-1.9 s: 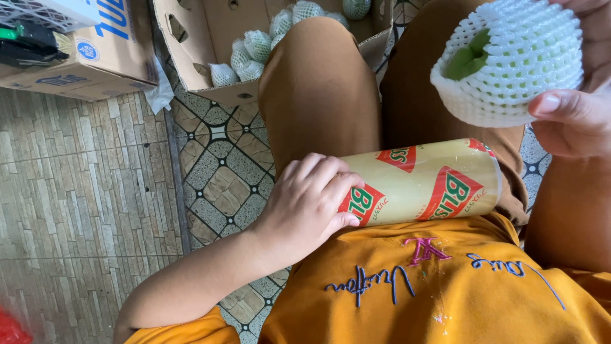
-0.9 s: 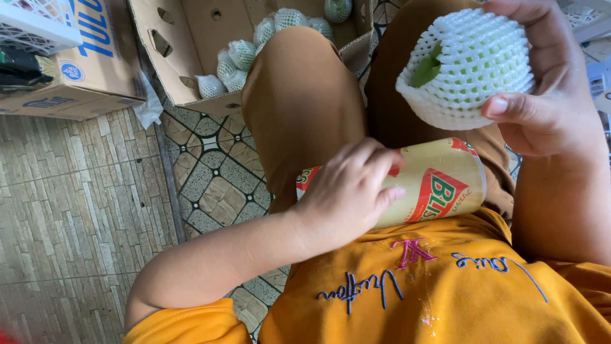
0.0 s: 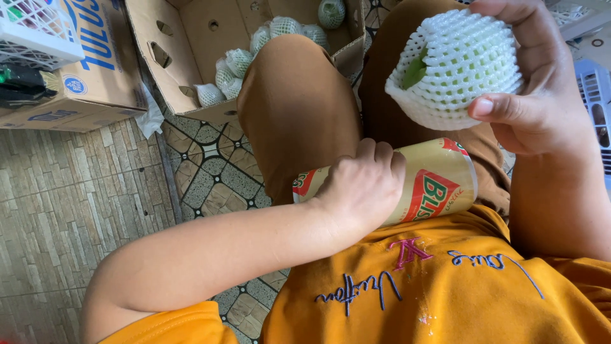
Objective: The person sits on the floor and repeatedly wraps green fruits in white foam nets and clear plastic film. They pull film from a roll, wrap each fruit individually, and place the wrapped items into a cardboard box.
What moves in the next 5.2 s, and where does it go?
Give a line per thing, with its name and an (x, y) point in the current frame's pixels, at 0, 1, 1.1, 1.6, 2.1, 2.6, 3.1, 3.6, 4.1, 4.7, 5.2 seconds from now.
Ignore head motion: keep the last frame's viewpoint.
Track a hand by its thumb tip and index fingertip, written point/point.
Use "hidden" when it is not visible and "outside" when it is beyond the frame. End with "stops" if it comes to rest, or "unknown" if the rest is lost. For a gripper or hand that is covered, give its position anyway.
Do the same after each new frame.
green fruit in white foam net: (455, 70) (440, 85) (438, 86) (394, 127) (376, 152) (371, 138) (371, 138) (374, 139) (374, 131) (386, 170) (378, 171)
roll of Bliss plastic film: (387, 187) (386, 188) (387, 188) (393, 188) (393, 190) (393, 190) (393, 190) (393, 190) (387, 188) (401, 203) (395, 200)
left hand: (380, 175)/(384, 174) (372, 213)/(360, 208) (382, 213)/(357, 214) (399, 211)/(390, 209) (381, 198)/(385, 202) (369, 192)/(372, 197) (366, 189)/(372, 197) (368, 193)/(376, 197) (390, 246)/(397, 235) (402, 235)/(421, 215) (347, 122)/(342, 126)
right hand: (477, 108)/(483, 12) (459, 121)/(457, 33) (455, 121)/(453, 33) (411, 163)/(386, 81) (410, 159)/(365, 100) (433, 160)/(407, 172) (446, 167)/(434, 183) (435, 101)/(403, 85) (372, 140)/(339, 106) (395, 198)/(349, 178) (414, 159)/(391, 132)

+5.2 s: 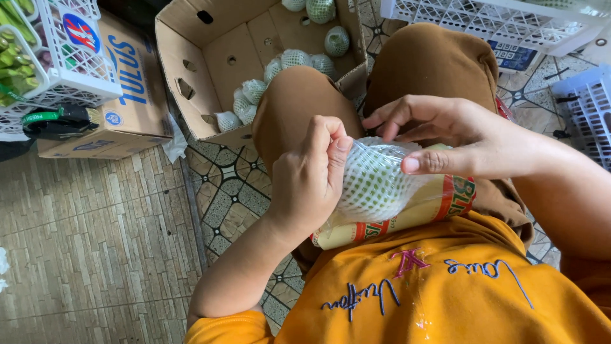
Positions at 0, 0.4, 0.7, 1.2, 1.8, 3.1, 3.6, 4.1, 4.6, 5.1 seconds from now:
green fruit in white foam net: (374, 180) (375, 182) (369, 177) (366, 185) (388, 210) (371, 156) (388, 136) (381, 124) (385, 133) (379, 124)
roll of Bliss plastic film: (391, 205) (387, 205) (384, 204) (391, 187) stops
small cutter knife: hidden hidden hidden hidden hidden hidden hidden (482, 194) (461, 164) (345, 235)
left hand: (344, 138)/(340, 141) (338, 141)/(337, 147) (344, 134)/(339, 143) (338, 148)/(343, 136) (405, 312)/(399, 241) (386, 190)/(371, 117) (386, 161)/(377, 108) (389, 155)/(367, 93) (391, 168)/(369, 99) (383, 153)/(363, 94)
right hand: (405, 168)/(385, 145) (398, 127)/(402, 136) (370, 134)/(370, 126) (376, 230)/(335, 176) (402, 252)/(354, 191) (509, 63)/(503, 54) (517, 105)/(519, 91) (550, 203)/(501, 172) (504, 190)/(472, 152) (408, 236)/(360, 216)

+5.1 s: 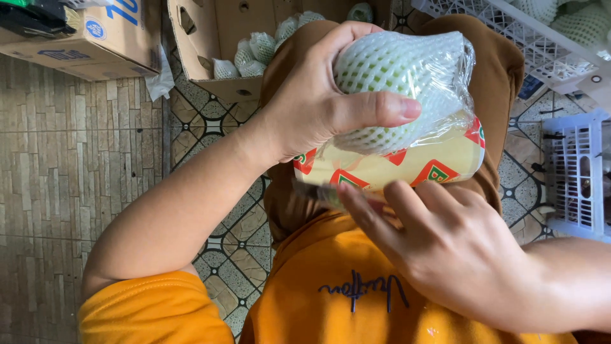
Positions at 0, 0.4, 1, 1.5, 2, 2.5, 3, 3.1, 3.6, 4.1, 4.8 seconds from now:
green fruit in white foam net: (399, 89) (385, 42) outside outside (236, 21) (248, 42) (237, 46) (235, 45) (243, 16) stops
small cutter knife: (334, 197) (382, 158) (529, 40) outside (492, 110) (486, 111) (496, 106) (496, 106) (496, 106) hidden hidden
left hand: (408, 107)/(395, 48) (362, 33)/(398, 6) outside outside (251, 31)/(222, 7) (261, 43)/(234, 34) (247, 49)/(216, 40) (246, 51)/(213, 40) outside outside (418, 9)/outside

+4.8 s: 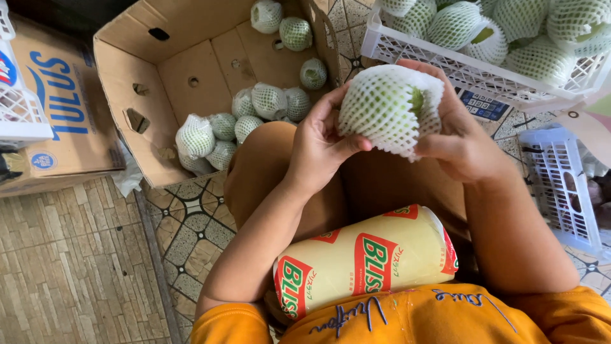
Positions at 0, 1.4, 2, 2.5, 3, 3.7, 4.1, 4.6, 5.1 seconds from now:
green fruit in white foam net: (390, 110) (480, 170) (458, 171) (458, 173) (461, 167) (462, 171) (463, 176) (407, 242) (398, 291)
roll of Bliss plastic film: (365, 261) (382, 268) (382, 268) (381, 267) (381, 267) (383, 275) (380, 267) (380, 270) (379, 296)
left hand: (369, 144)/(352, 84) (385, 304)/(395, 255) (411, 259)/(410, 251) (421, 249)/(409, 237) (439, 235)/(430, 237) (456, 285)/(458, 243) (405, 257)/(414, 256) (379, 306)/(367, 294) outside
right hand: (412, 146)/(401, 66) (550, 169)/(475, 91) (471, 164)/(472, 117) (463, 165)/(473, 117) (471, 159)/(460, 117) (476, 160)/(456, 121) (478, 163)/(454, 125) (438, 235)/(421, 175) (429, 279)/(419, 217)

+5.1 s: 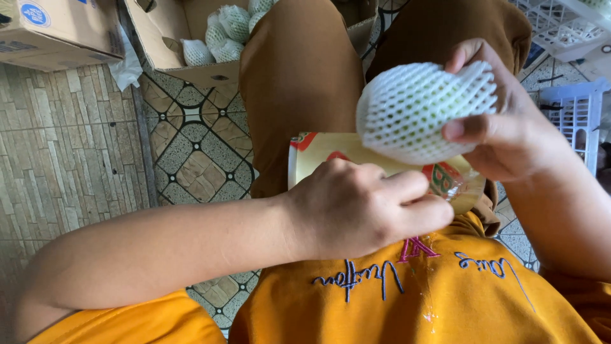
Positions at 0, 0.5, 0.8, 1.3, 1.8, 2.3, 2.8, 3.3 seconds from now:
green fruit in white foam net: (425, 112) (414, 145) (405, 140) (398, 147) (370, 137) (395, 154) (409, 218) (455, 164)
roll of Bliss plastic film: (384, 174) (391, 186) (384, 176) stops
left hand: (417, 194)/(424, 209) (435, 99)/(432, 86) (426, 93)/(406, 84) (420, 91)/(398, 103) (389, 93)/(388, 92) (415, 90)/(399, 124) (436, 150)/(445, 135) (430, 234)/(511, 147)
right hand: (451, 131)/(453, 70) (452, 111)/(428, 109) (468, 128)/(446, 102) (454, 58)/(462, 68) (356, 191)/(354, 110) (371, 202)/(378, 123) (404, 268)/(411, 210) (439, 148)/(396, 130)

